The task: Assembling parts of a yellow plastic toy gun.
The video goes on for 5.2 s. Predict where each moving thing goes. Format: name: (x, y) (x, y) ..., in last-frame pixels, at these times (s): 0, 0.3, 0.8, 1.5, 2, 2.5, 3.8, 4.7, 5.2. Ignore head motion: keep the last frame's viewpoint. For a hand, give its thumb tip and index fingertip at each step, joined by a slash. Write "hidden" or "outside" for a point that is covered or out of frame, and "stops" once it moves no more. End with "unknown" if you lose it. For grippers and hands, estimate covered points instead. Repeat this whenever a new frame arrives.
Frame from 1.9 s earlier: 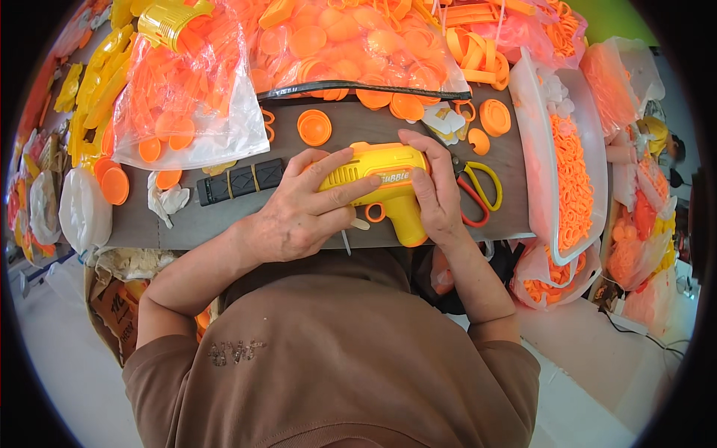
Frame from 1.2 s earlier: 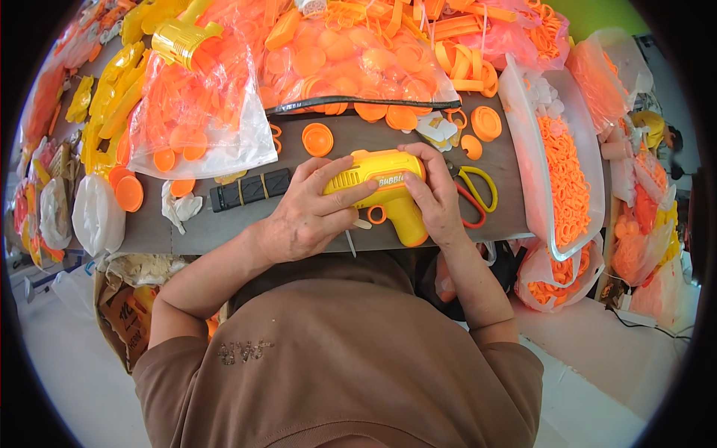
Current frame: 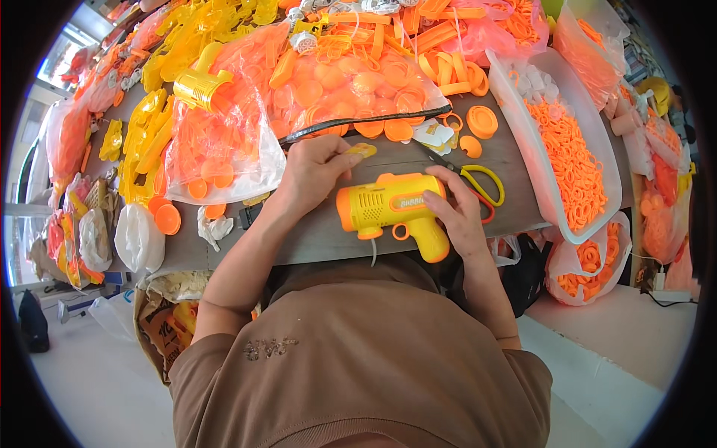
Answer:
assembled yellow and orange bubble gun: (398, 206) (412, 211) (395, 202) (369, 226) (321, 292) (222, 328) (221, 326) (221, 326) hidden
small yellow oval sticker: (362, 150) (374, 152) (392, 155) (398, 160) stops
left hand: (355, 156)/(350, 162) (399, 154)/(388, 144) (376, 157)/(375, 150) (364, 262)/(332, 207) (333, 328)/(300, 274) (243, 342)/(233, 332) (236, 330)/(223, 324) (288, 351)/(271, 338) (263, 329)/(235, 317)
right hand: (426, 196)/(426, 171) (444, 207)/(443, 181) (430, 193)/(421, 165) (395, 199)/(382, 174) (342, 273)/(317, 232) (319, 236)/(311, 217) (304, 243)/(301, 240) (305, 247)/(302, 246) (301, 250)/(299, 250)

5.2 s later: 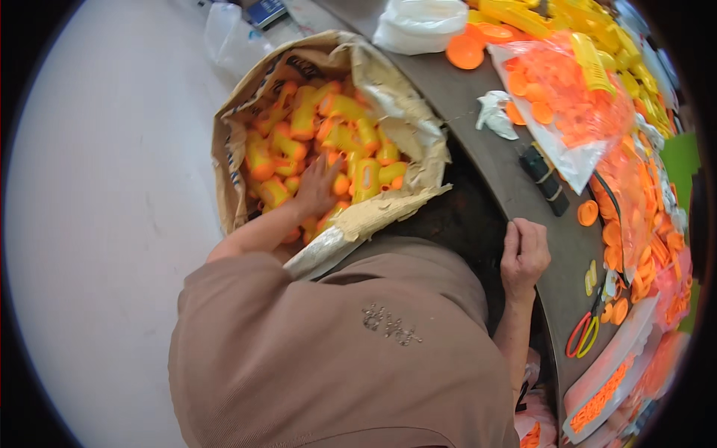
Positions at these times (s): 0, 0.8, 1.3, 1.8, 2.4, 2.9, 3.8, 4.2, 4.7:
yellow toy gun half shell: (592, 63) (592, 63) (592, 63) (591, 60) (617, 140) (586, 262) (585, 250) (628, 260) (628, 260)
orange wired battery holder: hidden hidden hidden hidden hidden hidden hidden (644, 149) (651, 169)
left hand: (335, 193)/(336, 159) (301, 169)/(293, 154) (284, 149)/(282, 146) (567, 82)/(597, 68) (581, 124)/(580, 119) (524, 285)/(535, 285) (537, 271)/(556, 252) (588, 231)/(614, 210) unknown
right hand: (515, 223)/(517, 222) (495, 227)/(504, 226) (521, 245)/(527, 243) (538, 259)/(545, 256) (603, 263)/(606, 244) (593, 260)/(595, 247) (628, 138)/(631, 139) unknown

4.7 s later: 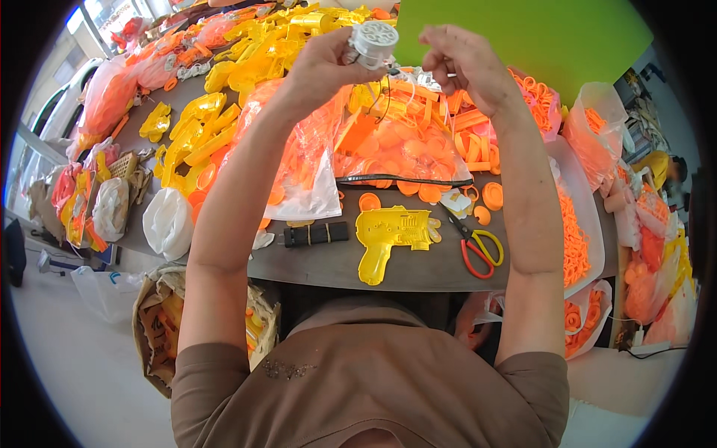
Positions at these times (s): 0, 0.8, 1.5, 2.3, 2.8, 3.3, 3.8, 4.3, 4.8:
white motor pump unit with tube: (372, 45) (371, 10) (408, 207) (405, 213) (406, 215) (407, 217) (421, 215) (426, 224) (425, 223)
orange wired battery holder: (358, 129) (379, 71) (422, 171) (424, 175) (414, 175) (410, 176) (412, 178) (413, 181) (409, 175)
left hand: (380, 76)/(379, 48) (384, 10)/(373, 0) (402, 222)/(398, 202) (405, 228)/(394, 220) (408, 230)/(396, 221) (408, 233)/(398, 215) (415, 228)/(413, 203) (416, 236)/(416, 212) (417, 238)/(416, 210)
right hand: (421, 37)/(413, 47) (394, 17)/(388, 21) (414, 226)/(407, 224) (412, 237)/(412, 241) (411, 240)/(417, 244) (410, 240)/(418, 241) (408, 244)/(417, 231) (410, 257)/(412, 240) (430, 226)/(438, 204)

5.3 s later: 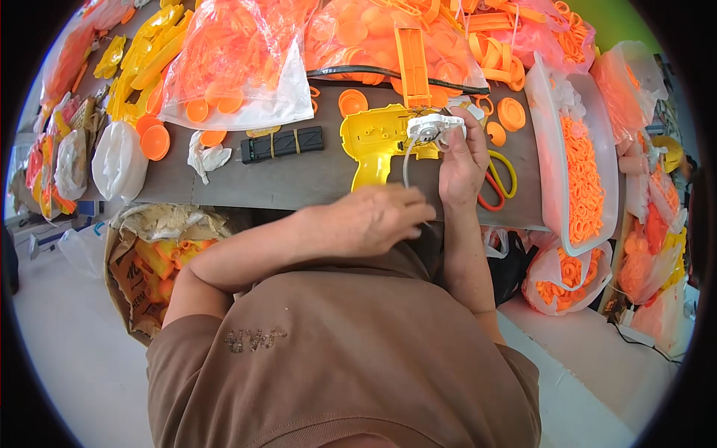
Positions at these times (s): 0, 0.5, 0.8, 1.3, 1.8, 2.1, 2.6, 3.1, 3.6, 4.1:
white motor pump unit with tube: (435, 130) (433, 133) (430, 134) (408, 132) (406, 129) (406, 130) (407, 130) (406, 128) (407, 128) (405, 121)
orange wired battery holder: (413, 67) (413, 67) (358, 106) (341, 135) (341, 135) (338, 131) (344, 127) (358, 119) (361, 124) (357, 137)
left hand: (409, 231)/(422, 218) (400, 85)/(425, 84) (351, 120)/(366, 95) (351, 142)/(353, 101) (349, 147)/(357, 124) (352, 139)/(348, 108) (351, 134)/(351, 113) (362, 120)/(360, 104) (354, 126)/(362, 100) (359, 138)/(364, 108)
right hand: (455, 129)/(454, 108) (455, 132)/(451, 110) (454, 134)/(451, 112) (420, 132)/(425, 118) (420, 128)/(426, 113) (420, 128)/(424, 114) (419, 130)/(424, 116) (421, 128)/(425, 115) (421, 128)/(425, 113) (419, 119)/(421, 113)

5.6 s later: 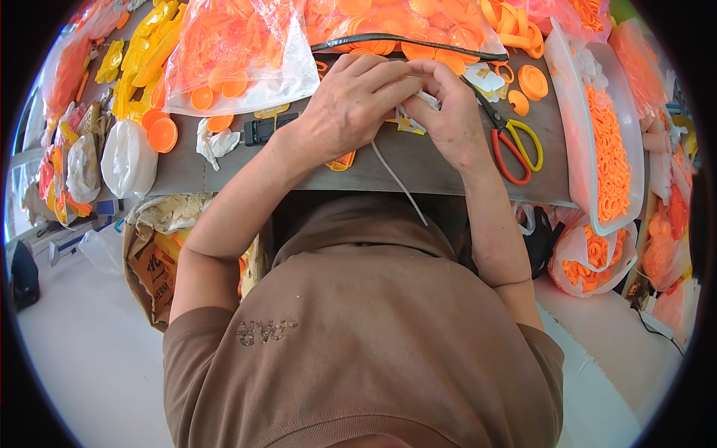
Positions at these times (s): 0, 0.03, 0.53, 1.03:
yellow toy gun half shell: (387, 112) (387, 112) (387, 112) (401, 114)
white motor pump unit with tube: (412, 101) (413, 102) (408, 99) (391, 87)
left hand: (390, 103)/(413, 79) (391, 105)/(417, 82) (377, 109)/(402, 72) (374, 104)/(383, 60)
right hand: (401, 95)/(405, 69) (399, 96)/(404, 70) (426, 116)/(434, 66) (407, 139)/(419, 68)

